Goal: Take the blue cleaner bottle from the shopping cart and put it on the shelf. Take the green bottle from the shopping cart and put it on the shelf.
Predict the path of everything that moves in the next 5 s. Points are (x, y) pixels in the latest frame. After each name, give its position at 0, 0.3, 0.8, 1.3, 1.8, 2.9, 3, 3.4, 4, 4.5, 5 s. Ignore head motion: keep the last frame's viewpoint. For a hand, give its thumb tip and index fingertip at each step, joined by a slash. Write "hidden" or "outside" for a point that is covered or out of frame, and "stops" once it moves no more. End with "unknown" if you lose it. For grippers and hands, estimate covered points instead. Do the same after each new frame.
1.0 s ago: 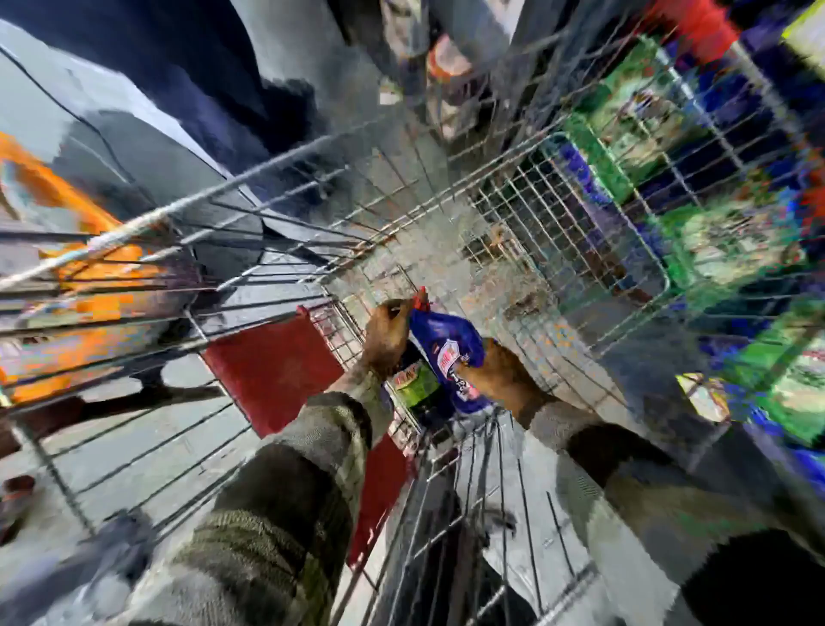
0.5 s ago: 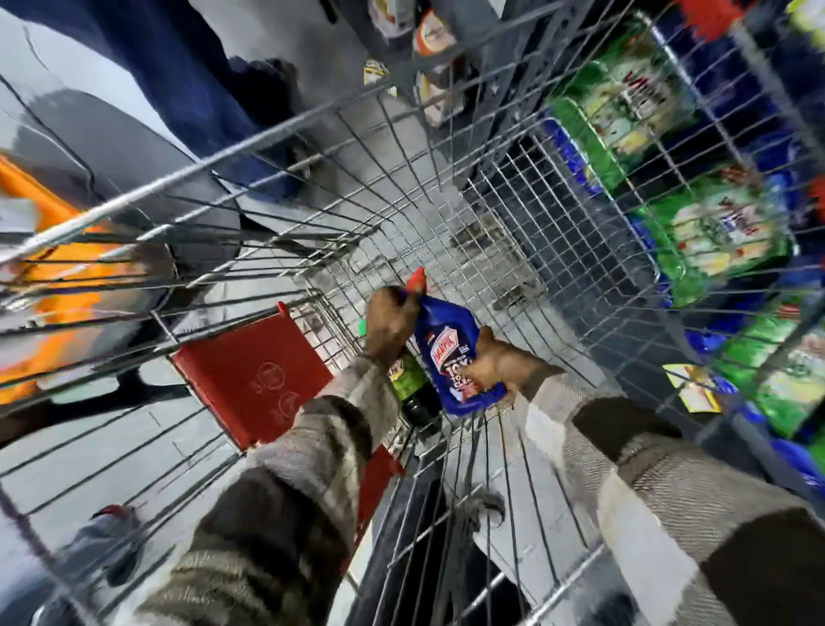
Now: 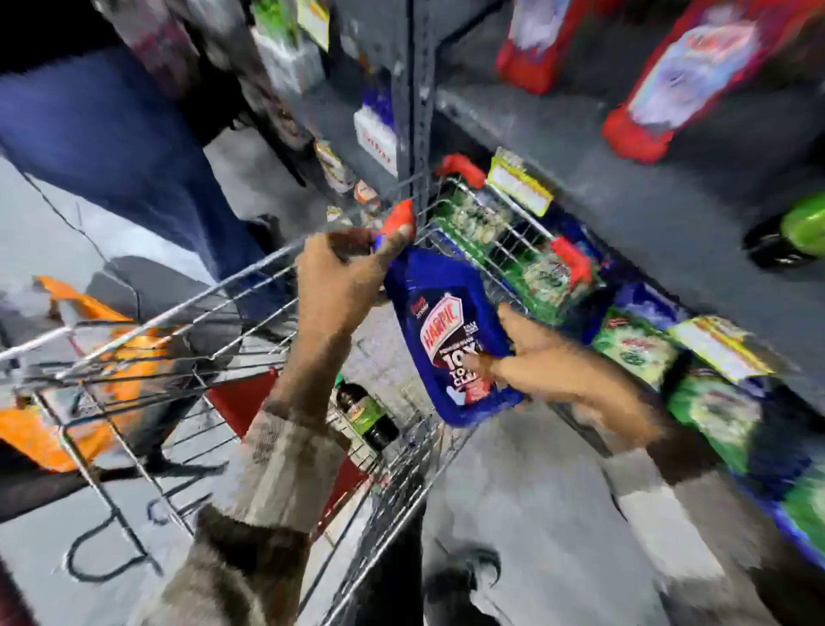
blue Harpic cleaner bottle: (445, 333) (666, 389) outside outside outside stops
dark Sunny bottle with green cap: (365, 414) hidden hidden hidden hidden (368, 411) (369, 415) (363, 377) (489, 355) outside outside
left hand: (413, 221)/(399, 248) (741, 204)/(663, 229) outside outside outside (355, 381)/(339, 383) (350, 381)/(337, 380) (340, 333)/(327, 327) (487, 251)/(482, 237) outside outside
right hand: (451, 360)/(462, 330) (676, 439)/(684, 376) outside outside outside unknown

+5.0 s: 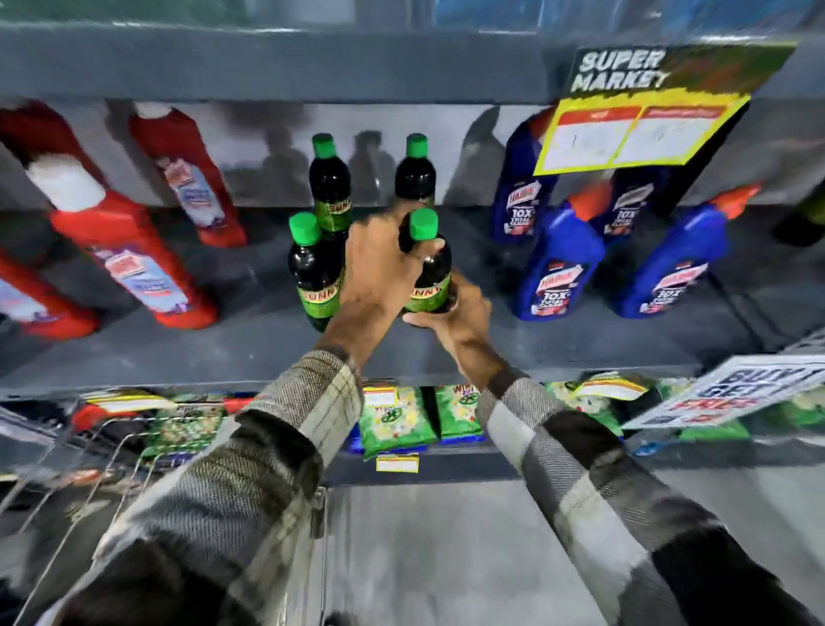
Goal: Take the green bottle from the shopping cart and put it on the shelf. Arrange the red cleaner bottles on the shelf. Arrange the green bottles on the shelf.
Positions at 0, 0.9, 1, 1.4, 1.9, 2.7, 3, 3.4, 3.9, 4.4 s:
dark Sunny bottle with green cap: (428, 271) (437, 290) (437, 290) (437, 290) (437, 290) (437, 290) (437, 290) (437, 290) (427, 273) (422, 271)
red Harpic bottle with white cap: (28, 299) (28, 299) (28, 299) (7, 243) (13, 243) (6, 240) (3, 270) stops
red Harpic bottle with white cap: (129, 256) (129, 256) (129, 256) (160, 239) (164, 235) (135, 239) (126, 248) stops
left hand: (442, 240)/(425, 209) (25, 293)/outside (6, 307)/outside (92, 305)/(16, 307) (90, 306)/(20, 312) (91, 300)/(14, 299) (77, 313)/outside (320, 319)/(253, 298) (349, 319)/(308, 306) (348, 313)/(310, 300)
right hand: (402, 321)/(427, 287) (107, 318)/(135, 253) (87, 321)/(126, 259) (121, 314)/(213, 267) (134, 301)/(214, 287) (123, 299)/(213, 288) (138, 334)/(225, 286) (347, 347)/(405, 321) (396, 319)/(437, 303) (394, 314)/(441, 294)

